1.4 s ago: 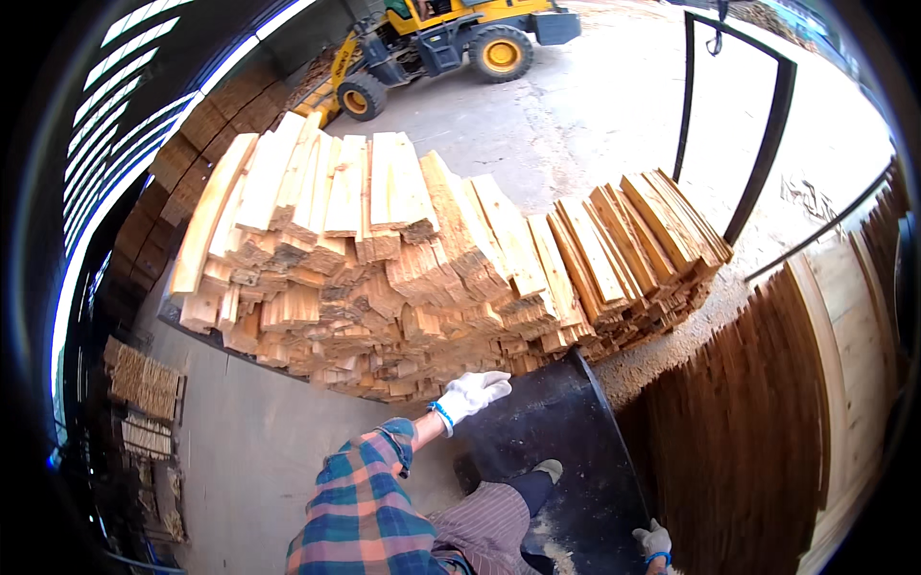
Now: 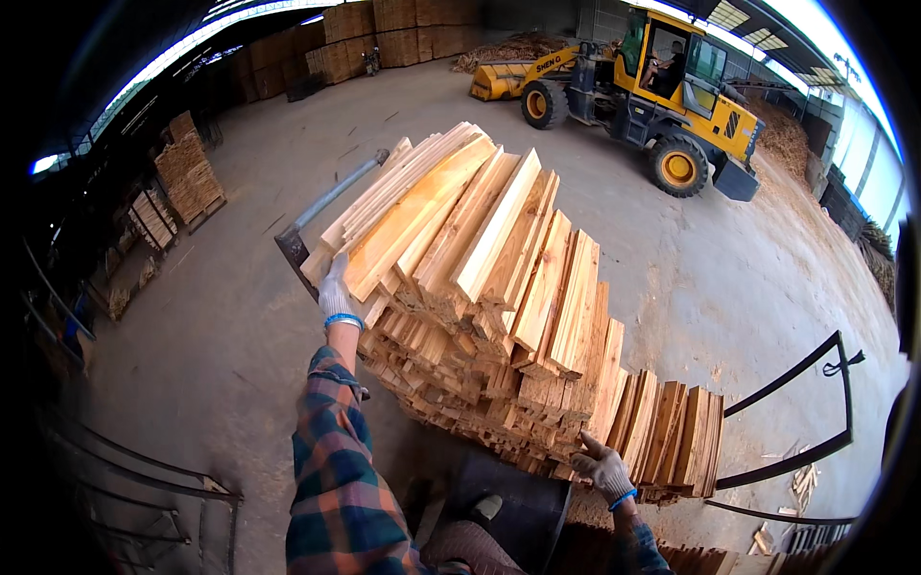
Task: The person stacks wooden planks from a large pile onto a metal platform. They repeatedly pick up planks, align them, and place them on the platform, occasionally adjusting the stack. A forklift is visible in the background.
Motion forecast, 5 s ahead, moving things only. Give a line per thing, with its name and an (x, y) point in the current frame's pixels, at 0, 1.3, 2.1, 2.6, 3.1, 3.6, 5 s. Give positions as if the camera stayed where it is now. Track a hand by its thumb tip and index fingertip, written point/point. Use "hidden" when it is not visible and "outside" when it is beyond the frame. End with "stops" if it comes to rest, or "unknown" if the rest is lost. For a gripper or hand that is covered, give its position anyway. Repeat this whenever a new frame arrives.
bundle of light wooden planks: (396, 194) (410, 174) (416, 198) (394, 255) (488, 328) (594, 407) outside
yellow-orange wooden plank: (417, 213) (424, 197) (437, 217) (435, 298) (470, 387) (646, 473) outside
left hand: (338, 258)/(335, 254) (331, 222)/(345, 229) (380, 210)/(377, 214) (330, 318)/(330, 315) (438, 393)/(427, 392) (619, 448)/(593, 422) outside/(725, 572)
right hand: (572, 457)/(583, 435) (402, 225)/(447, 196) (449, 203)/(480, 208) (419, 307)/(451, 297) (453, 418)/(466, 356) (603, 492)/(635, 439) outside

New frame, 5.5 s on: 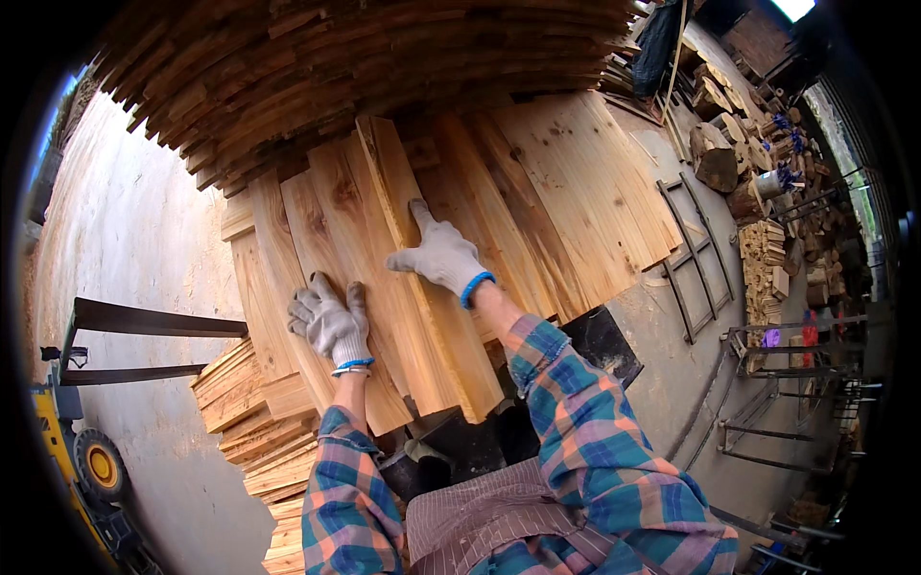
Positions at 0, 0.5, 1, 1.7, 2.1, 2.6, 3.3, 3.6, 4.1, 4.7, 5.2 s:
bundle of light wooden planks: (338, 273) (336, 278) (344, 291) (351, 275) (329, 276) (345, 274) (356, 283) (334, 287) (319, 286) (318, 282) (327, 279)
yellow-orange wooden plank: (424, 266) (541, 142) (528, 134) stops
straight-grained wooden plank: hidden (394, 246) (394, 246) (540, 212) (599, 272) (597, 268) (578, 275) stops
left hand: (355, 289)/(313, 280) (344, 302)/(306, 289) (347, 299)/(308, 287) (343, 295)/(314, 285) (326, 301)/(299, 288) (336, 300)/(309, 289) (301, 320)/(290, 315) (274, 316)/(262, 323) (245, 306)/(244, 310) (249, 302)/(246, 306) (254, 299)/(248, 302)
right hand: (395, 267)/(425, 205) (555, 145)/(523, 124) (482, 172)/(479, 134) (564, 259)/(536, 193) (598, 280)/(559, 266) (592, 287)/(558, 262) (443, 267)/(441, 223) (407, 285)/(403, 244) (387, 284)/(388, 243) (373, 287)/(390, 242) (415, 238)/(405, 212)

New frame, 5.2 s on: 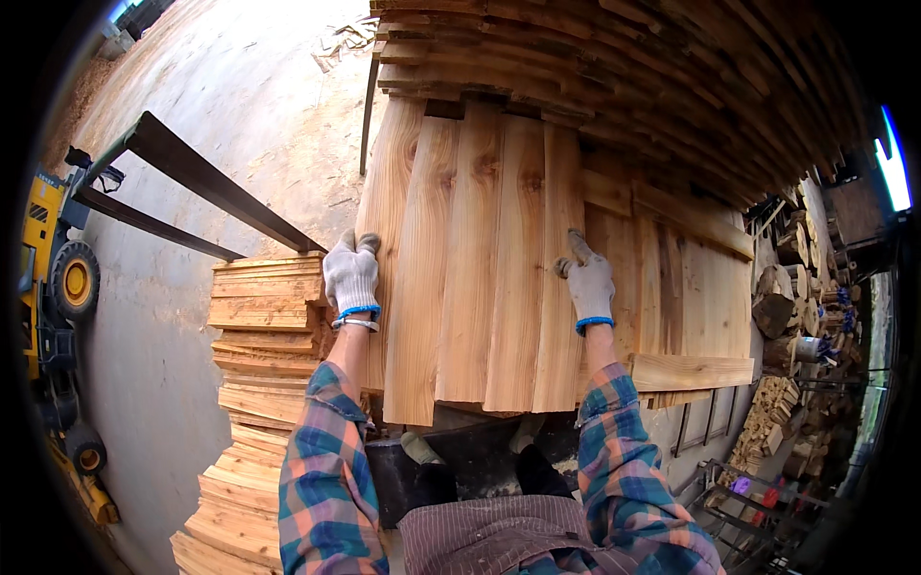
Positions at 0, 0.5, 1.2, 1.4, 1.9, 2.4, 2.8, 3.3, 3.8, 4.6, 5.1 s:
bundle of light wooden planks: (468, 259) (452, 268) (458, 273) (458, 282) (431, 253) stops
small bundle of brown planks: hidden hidden hidden hidden hidden hidden outside outside outside (524, 375) (585, 284)
pale cream wooden plank: hidden hidden hidden hidden outside outside outside outside outside (597, 393) (647, 299)
left hand: (367, 234)/(352, 231) (337, 403)/(331, 378) (471, 401)/(450, 373) (480, 373)/(445, 377) (510, 428)/(491, 421) outside outside outside outside (551, 454)/(497, 391) (587, 306)/(567, 266)
right hand: (566, 265)/(566, 234) (535, 285)/(543, 250) (531, 279)/(544, 244) (529, 278)/(541, 242) (529, 249)/(538, 215) (362, 416)/(338, 384) outside outside outside (568, 419)/(548, 345) (645, 293)/(638, 283)

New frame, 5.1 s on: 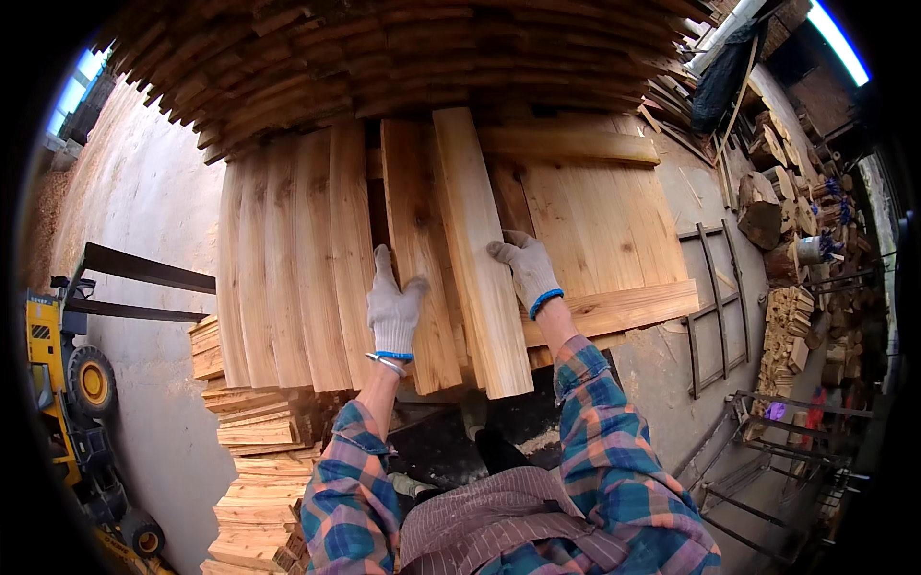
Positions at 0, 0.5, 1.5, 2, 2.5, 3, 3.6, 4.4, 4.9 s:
small bundle of brown planks: (420, 256) (401, 251) stops
pale cream wooden plank: (479, 252) (447, 244) (417, 236) (268, 204) (273, 168) (258, 200) stops
left hand: (412, 278)/(382, 245) (392, 303)/(368, 272) (400, 371)/(407, 373) (353, 314)/(313, 291) (355, 310)/(315, 291) (335, 360)/(330, 343) outside outside outside
right hand: (493, 245)/(497, 236) (461, 235)/(476, 214) (482, 238)/(477, 215) (352, 226)/(331, 188) (345, 162)/(326, 147) (350, 232)/(336, 211) outside outside outside

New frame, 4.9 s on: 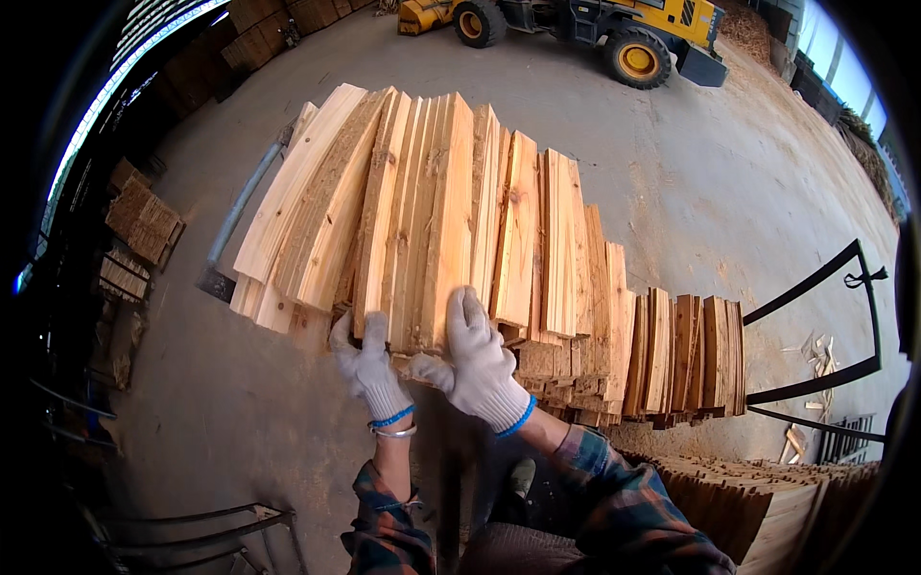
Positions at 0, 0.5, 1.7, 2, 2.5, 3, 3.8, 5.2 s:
thick bundle of knotty planks: (417, 223) (437, 271) (725, 514) outside outside outside outside outside
left hand: (376, 318)/(354, 314) (373, 384)/(383, 386) (709, 571)/(713, 533) outside outside outside outside outside
right hand: (419, 361)/(466, 292) (488, 335)/(459, 340) outside/(710, 562) unknown

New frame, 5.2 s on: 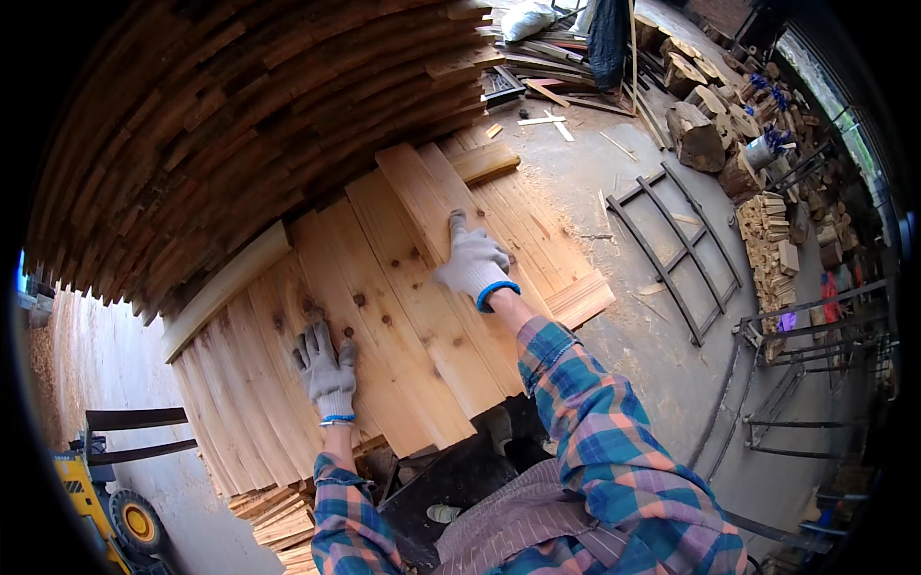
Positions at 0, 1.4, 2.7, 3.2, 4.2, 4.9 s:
thick bundle of knotty planks: (410, 302) (431, 287) (431, 287) hidden hidden hidden
left hand: (348, 345)/(317, 324) (394, 459)/(415, 456) (395, 531)/(389, 523) outside unknown
right hand: (442, 275)/(470, 214) (562, 355)/(559, 366) (456, 386)/(448, 403) outside/(341, 569) outside outside

